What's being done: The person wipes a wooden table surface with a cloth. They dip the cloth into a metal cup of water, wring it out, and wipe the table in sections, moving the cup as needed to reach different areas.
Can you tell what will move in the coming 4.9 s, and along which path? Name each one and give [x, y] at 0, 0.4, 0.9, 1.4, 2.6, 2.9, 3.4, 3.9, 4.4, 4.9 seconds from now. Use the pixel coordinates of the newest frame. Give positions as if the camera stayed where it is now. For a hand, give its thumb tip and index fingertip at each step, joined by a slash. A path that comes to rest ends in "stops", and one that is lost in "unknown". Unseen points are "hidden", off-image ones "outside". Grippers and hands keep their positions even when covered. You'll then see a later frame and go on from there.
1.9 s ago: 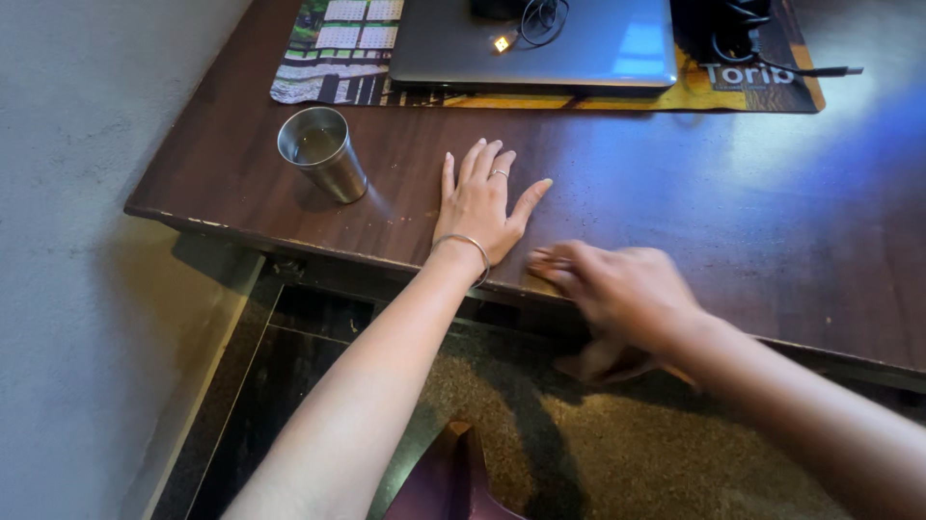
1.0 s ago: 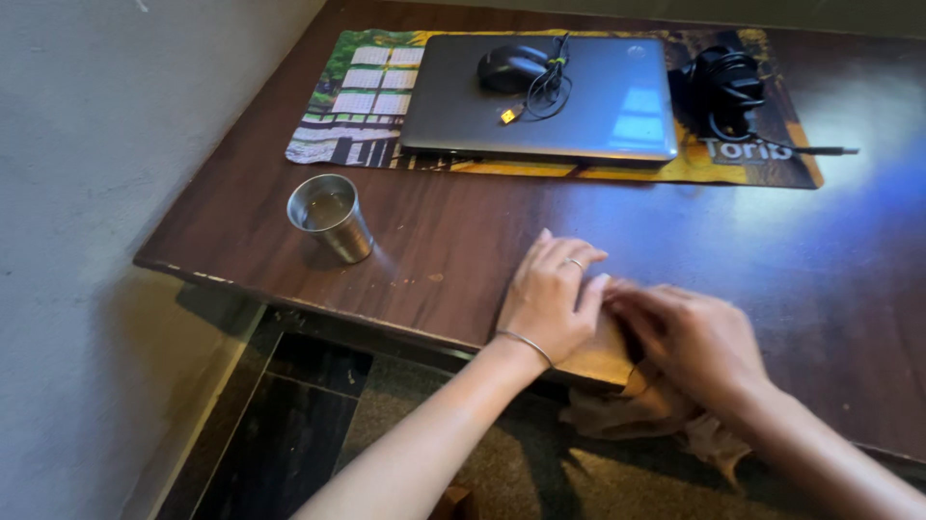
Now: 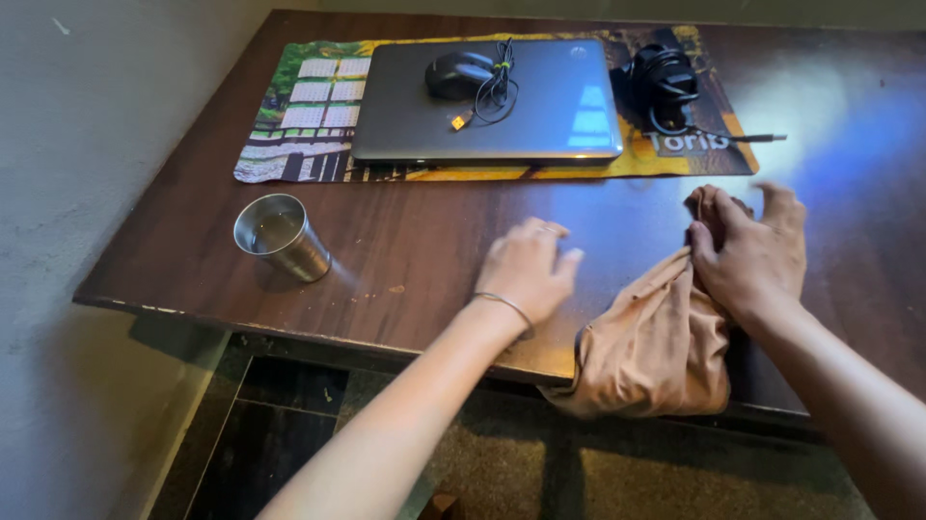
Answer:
tan cloth: [658, 332] [641, 364] [700, 389] [686, 340] [675, 346] [662, 309] [646, 369] [632, 333] [635, 314] [629, 341]
left hand: [577, 252]/[561, 234] [483, 240]/[465, 205] [483, 238]/[462, 199] [481, 237]/[460, 199] [478, 244]/[459, 208] [476, 243]/[458, 207] [480, 240]/[448, 204] [475, 242]/[452, 203] [473, 252]/[443, 204] [451, 243]/[434, 210]
right hand: [701, 230]/[722, 201] [654, 266]/[640, 222] [727, 313]/[703, 271] [556, 303]/[511, 267] [602, 208]/[598, 186] [504, 251]/[496, 230] [581, 244]/[570, 214] [514, 349]/[483, 303] [496, 276]/[493, 242] [537, 193]/[547, 175]

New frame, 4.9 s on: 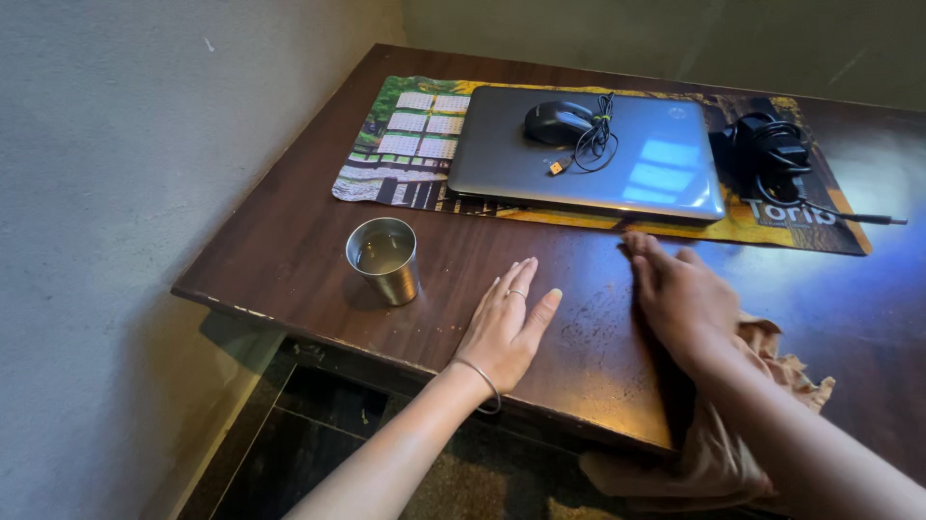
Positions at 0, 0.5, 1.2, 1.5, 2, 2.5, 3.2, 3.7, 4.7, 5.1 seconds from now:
tan cloth: [731, 426] [701, 412] [699, 359] [701, 357] [717, 434] [737, 406] [775, 401] [736, 434] [680, 344] [651, 314]
left hand: [554, 298]/[526, 259] [520, 285]/[498, 250] [514, 287]/[504, 264] [508, 286]/[501, 266] [511, 288]/[508, 270] [513, 296]/[511, 267] [515, 292]/[512, 264] [512, 295]/[508, 267] [466, 285]/[415, 252] [445, 271]/[339, 239]
right hand: [635, 256]/[643, 238] [584, 264]/[578, 243] [581, 352]/[565, 330] [561, 298]/[551, 281] [643, 323]/[637, 306] [584, 348]/[581, 312] [639, 317]/[629, 295] [636, 266]/[634, 254] [532, 292]/[517, 267] [511, 249]/[511, 237]

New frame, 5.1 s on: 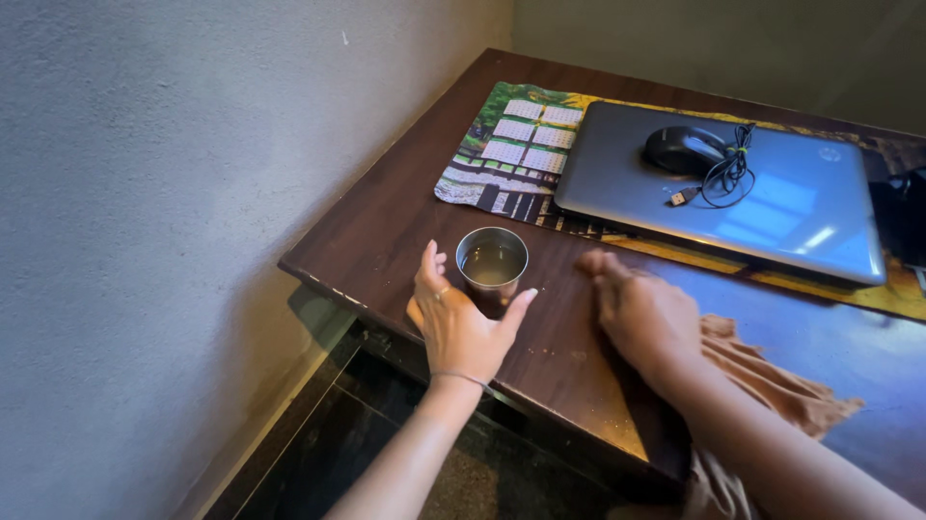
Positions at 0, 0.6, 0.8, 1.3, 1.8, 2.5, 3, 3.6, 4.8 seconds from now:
tan cloth: [752, 378] [711, 416] [700, 365] [690, 444] [677, 386] [703, 394] [719, 471] [741, 475] [700, 368]
metal cup: [492, 269] [448, 246] [443, 242] [444, 235] [443, 234] [443, 230] [447, 232] [445, 232] [432, 237]
left hand: [529, 293]/[431, 245] [485, 276]/[430, 240] [474, 277]/[421, 239] [470, 284]/[425, 244] [470, 279]/[418, 250] [469, 273]/[419, 246] [470, 275]/[414, 249] [468, 274]/[420, 249] [465, 262]/[416, 248]
right hand: [598, 279]/[598, 266] [608, 265]/[607, 248] [537, 277]/[525, 262] [577, 319]/[556, 294] [547, 403]/[510, 368] [554, 389]/[525, 351] [651, 299]/[633, 291] [718, 344]/[709, 335] [527, 314]/[521, 290]

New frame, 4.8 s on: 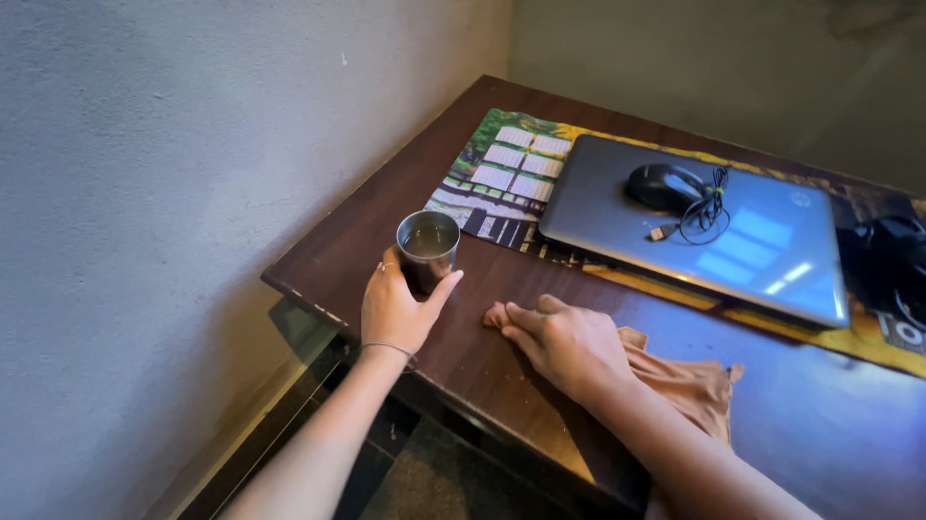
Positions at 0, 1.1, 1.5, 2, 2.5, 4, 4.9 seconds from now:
tan cloth: [677, 393] [594, 322] [558, 312] [496, 312] [491, 277] [603, 437] outside
metal cup: [428, 251] [356, 237] [318, 222] [289, 217] [251, 217] [353, 260] [350, 270]
left hand: [458, 277]/[411, 260] [383, 270]/[353, 251] [349, 255]/[311, 231] [318, 248]/[278, 226] [284, 245]/[256, 232] [378, 285]/[335, 259] [547, 326]/[508, 285]
right hand: [515, 332]/[510, 308] [465, 235]/[472, 226] [419, 312]/[416, 301] [342, 305]/[337, 292] [349, 230]/[342, 220] [616, 327]/[625, 314] [780, 395]/[825, 353]

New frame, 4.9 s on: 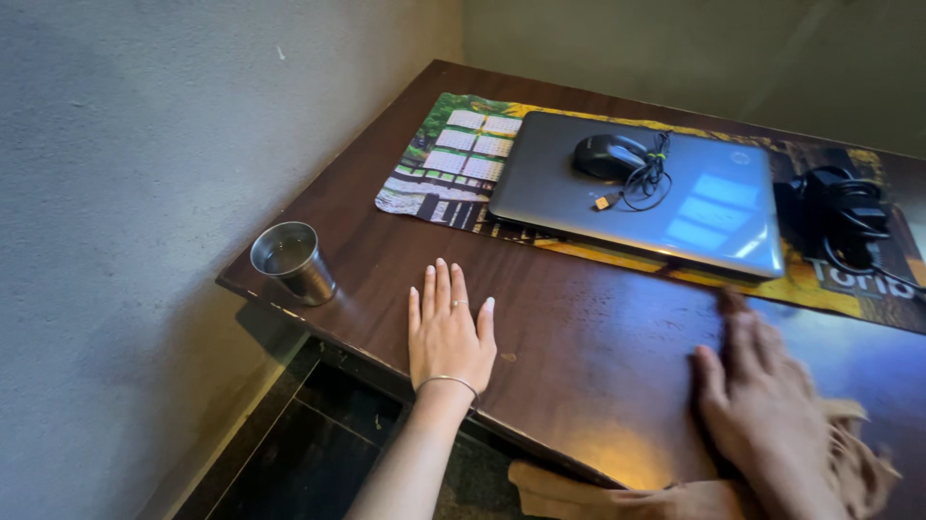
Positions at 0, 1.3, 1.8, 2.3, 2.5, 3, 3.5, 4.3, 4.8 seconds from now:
tan cloth: [781, 469] [817, 494] outside [762, 517] [758, 508] outside outside outside [770, 480]
right hand: [705, 346]/[748, 302] [632, 382]/[650, 319] [787, 369]/[843, 340] [659, 344]/[667, 300] [766, 340]/[785, 304] [637, 401]/[641, 341] [896, 405]/outside [754, 355]/[800, 318] [568, 362]/[574, 308]

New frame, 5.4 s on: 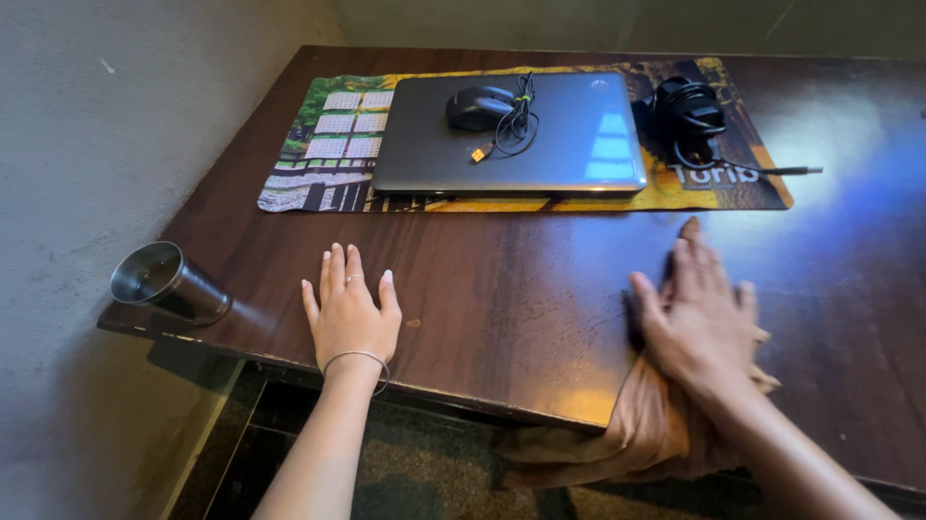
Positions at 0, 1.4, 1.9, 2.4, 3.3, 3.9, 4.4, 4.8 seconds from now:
tan cloth: [658, 412] [596, 408] [658, 405] [600, 418] [617, 436] [705, 421] [659, 418] [646, 416]
left hand: [387, 277]/[349, 247] [440, 273]/[386, 240] [472, 275]/[415, 249] [471, 280]/[416, 251] [476, 279]/[419, 250] [474, 278]/[418, 249] [476, 272]/[420, 244] [470, 278]/[415, 248]
right hand: [635, 274]/[678, 230] [515, 311]/[508, 260] [711, 273]/[742, 232] [558, 294]/[557, 249] [585, 328]/[600, 279] [718, 294]/[720, 256] [612, 319]/[612, 303] [641, 246]/[641, 249]

